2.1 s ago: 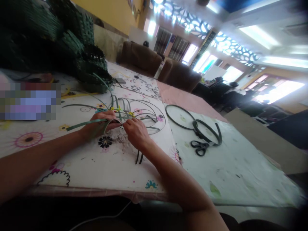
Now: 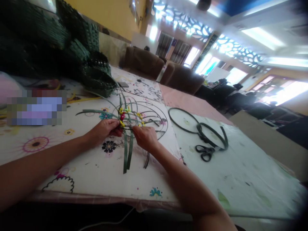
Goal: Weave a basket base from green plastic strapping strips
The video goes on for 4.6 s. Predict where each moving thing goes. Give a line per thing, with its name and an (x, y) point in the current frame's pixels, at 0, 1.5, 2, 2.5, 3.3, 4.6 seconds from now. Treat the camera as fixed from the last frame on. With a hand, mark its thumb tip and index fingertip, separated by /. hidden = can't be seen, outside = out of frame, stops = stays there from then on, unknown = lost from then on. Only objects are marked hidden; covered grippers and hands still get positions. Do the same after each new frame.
left hand: (122, 121)/(122, 128) (127, 130)/(128, 131) (128, 130)/(129, 130) (128, 129)/(127, 129) (129, 128)/(126, 129) (125, 126)/(122, 126)
right hand: (134, 130)/(134, 134) (129, 131)/(131, 132) (130, 131)/(130, 132) (129, 131)/(127, 130) (130, 130)/(127, 130) (132, 127)/(134, 129)

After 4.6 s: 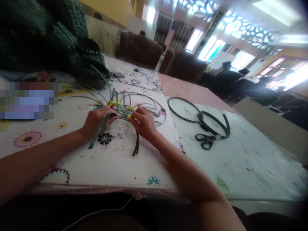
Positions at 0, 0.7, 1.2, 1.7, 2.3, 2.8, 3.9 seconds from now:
green strap basket base with clips: (121, 111) (114, 105) (115, 106) (117, 109) (119, 110) stops
left hand: (120, 117)/(117, 117) (112, 109)/(111, 110) (113, 112)/(112, 112) (115, 115)/(115, 115) (114, 112)/(114, 113) (118, 116)/(117, 116) (116, 115)/(116, 116)
right hand: (128, 118)/(130, 120) (156, 129)/(161, 133) (139, 181)/(143, 179) (182, 80)/(177, 94) (135, 110)/(129, 106) (127, 118)/(127, 124) (121, 118)/(125, 124)

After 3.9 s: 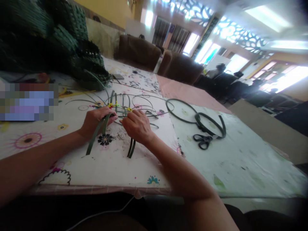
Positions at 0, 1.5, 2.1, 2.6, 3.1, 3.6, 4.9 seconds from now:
right hand: (122, 120)/(125, 125) (130, 125)/(123, 124) (125, 124)/(121, 124) (128, 126)/(121, 126) (130, 125)/(128, 126) (128, 125)/(127, 128) (130, 128)/(125, 124)

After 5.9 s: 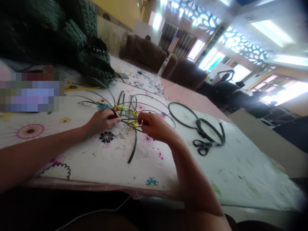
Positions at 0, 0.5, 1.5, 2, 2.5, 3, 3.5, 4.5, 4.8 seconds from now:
right hand: (144, 127)/(139, 127) (134, 124)/(129, 121) (130, 124)/(128, 129) (132, 124)/(129, 126) (132, 122)/(131, 126) (132, 121)/(130, 124) (132, 122)/(129, 124) (134, 121)/(133, 124) (134, 121)/(129, 119)

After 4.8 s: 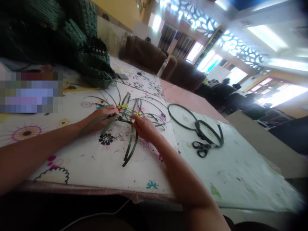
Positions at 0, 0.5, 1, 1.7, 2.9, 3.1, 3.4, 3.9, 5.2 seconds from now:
green strap basket base with clips: (128, 114) (133, 111) (128, 114) (123, 117) (122, 117) (122, 117) (122, 117) (123, 117) (121, 115)
left hand: (119, 118)/(118, 119) (116, 112)/(110, 109) (123, 127)/(129, 123) (125, 124)/(124, 127) (122, 122)/(120, 123) (122, 123)/(120, 124) (122, 125)/(120, 126) (123, 125)/(121, 127) (117, 118)/(114, 122)
right hand: (134, 123)/(129, 121) (141, 119)/(137, 122) (133, 125)/(131, 126) (125, 127)/(124, 129) (131, 124)/(130, 125) (132, 125)/(129, 126) (131, 123)/(129, 125) (130, 122)/(131, 123) (224, 97)/(220, 90)

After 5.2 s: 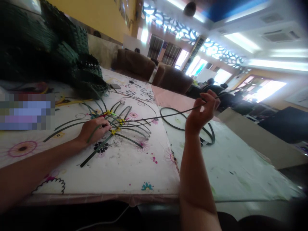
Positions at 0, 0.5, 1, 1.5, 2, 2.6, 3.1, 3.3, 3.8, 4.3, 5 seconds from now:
right hand: (199, 100)/(197, 94) (140, 118)/(135, 119) (122, 140)/(116, 137) (112, 146)/(108, 143) (119, 135)/(115, 138) (123, 130)/(117, 133) (123, 139)/(119, 140) (123, 132)/(119, 133) (129, 122)/(119, 131) (131, 117)/(119, 131) (120, 129)/(119, 132)

